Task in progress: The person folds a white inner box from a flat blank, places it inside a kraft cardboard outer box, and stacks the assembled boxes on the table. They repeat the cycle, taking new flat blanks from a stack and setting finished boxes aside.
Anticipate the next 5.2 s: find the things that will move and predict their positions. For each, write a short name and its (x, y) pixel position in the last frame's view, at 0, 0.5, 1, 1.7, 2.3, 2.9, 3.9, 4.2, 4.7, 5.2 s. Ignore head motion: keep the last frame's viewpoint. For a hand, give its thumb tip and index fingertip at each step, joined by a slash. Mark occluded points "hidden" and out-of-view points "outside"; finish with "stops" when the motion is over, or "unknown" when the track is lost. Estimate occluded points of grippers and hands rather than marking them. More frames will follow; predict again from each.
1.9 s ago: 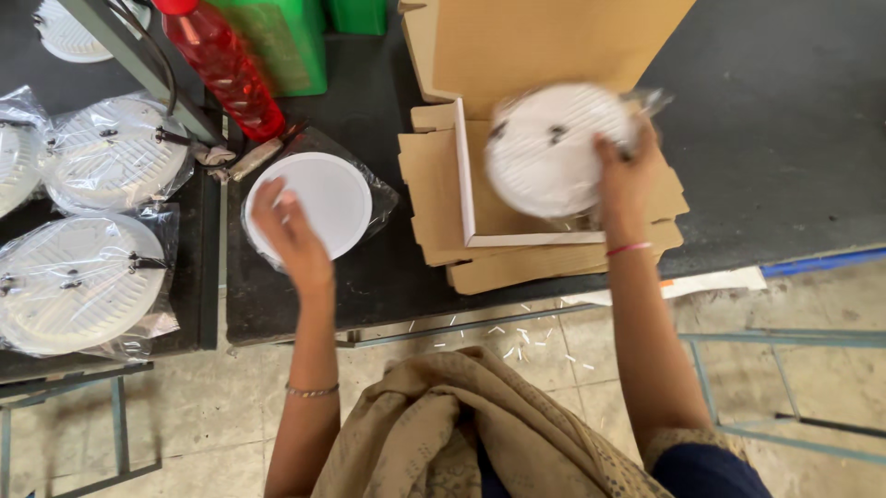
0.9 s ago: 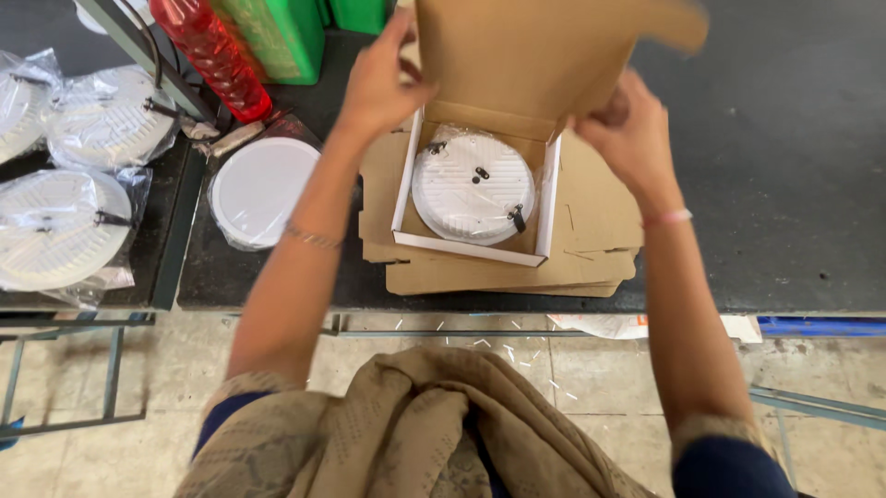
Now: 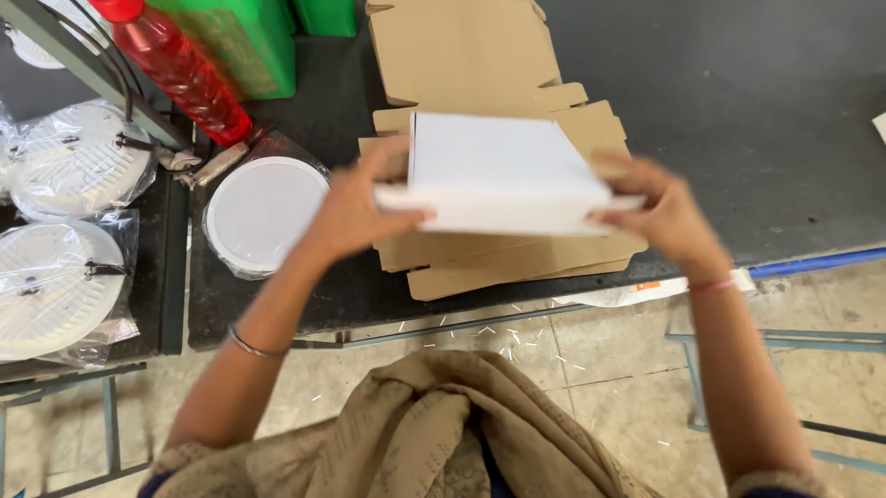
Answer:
white cardboard box with kraft interior: (501, 177) (508, 92) (507, 90) (508, 89) (506, 93) (719, 120) outside outside outside hidden
left hand: (427, 215)/(408, 138) (424, 38)/(409, 12) outside (442, 61)/(423, 36) (461, 75)/(421, 9) (655, 218)/(695, 202) (438, 246)/(412, 218) (463, 237)/(432, 215) (467, 247)/(452, 231) (375, 279)/(352, 265)
right hand: (592, 213)/(598, 148) (631, 65)/(634, 30) (644, 10)/outside (614, 86)/(628, 50) (582, 96)/(601, 109) (748, 194)/(705, 176) outside outside outside (781, 135)/(780, 128)

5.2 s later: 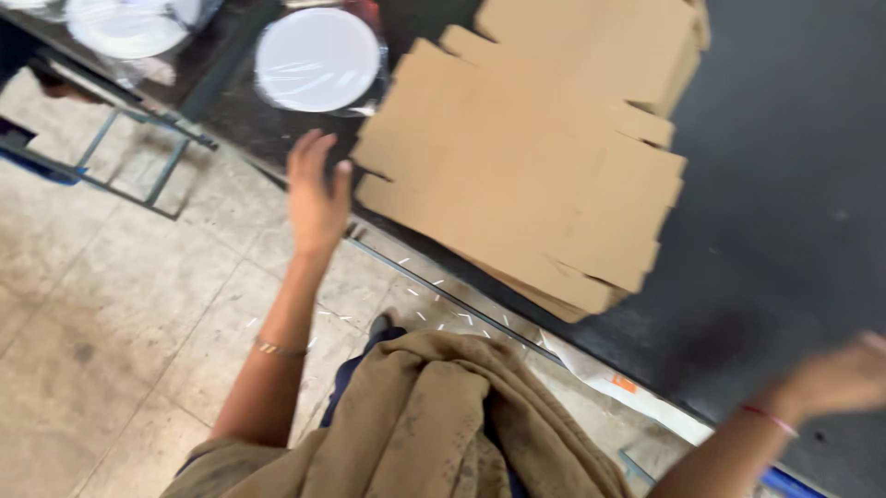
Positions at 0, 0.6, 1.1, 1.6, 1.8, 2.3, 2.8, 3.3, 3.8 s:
left hand: (343, 165)/(330, 138) (385, 165)/(362, 124) (392, 167)/(367, 124) (392, 165)/(370, 125) (385, 160)/(367, 123) (368, 136)/(377, 112) (453, 214)/(473, 171) (468, 43)/(467, 60) (479, 96)/(504, 66)
right hand: (865, 333)/(874, 328) (519, 241)/(545, 216) (527, 113)/(570, 82) (518, 281)/(535, 275) (623, 259)/(674, 266) (649, 270)/(664, 249) (520, 226)/(556, 197) (632, 126)/(614, 131) (566, 134)/(586, 101)

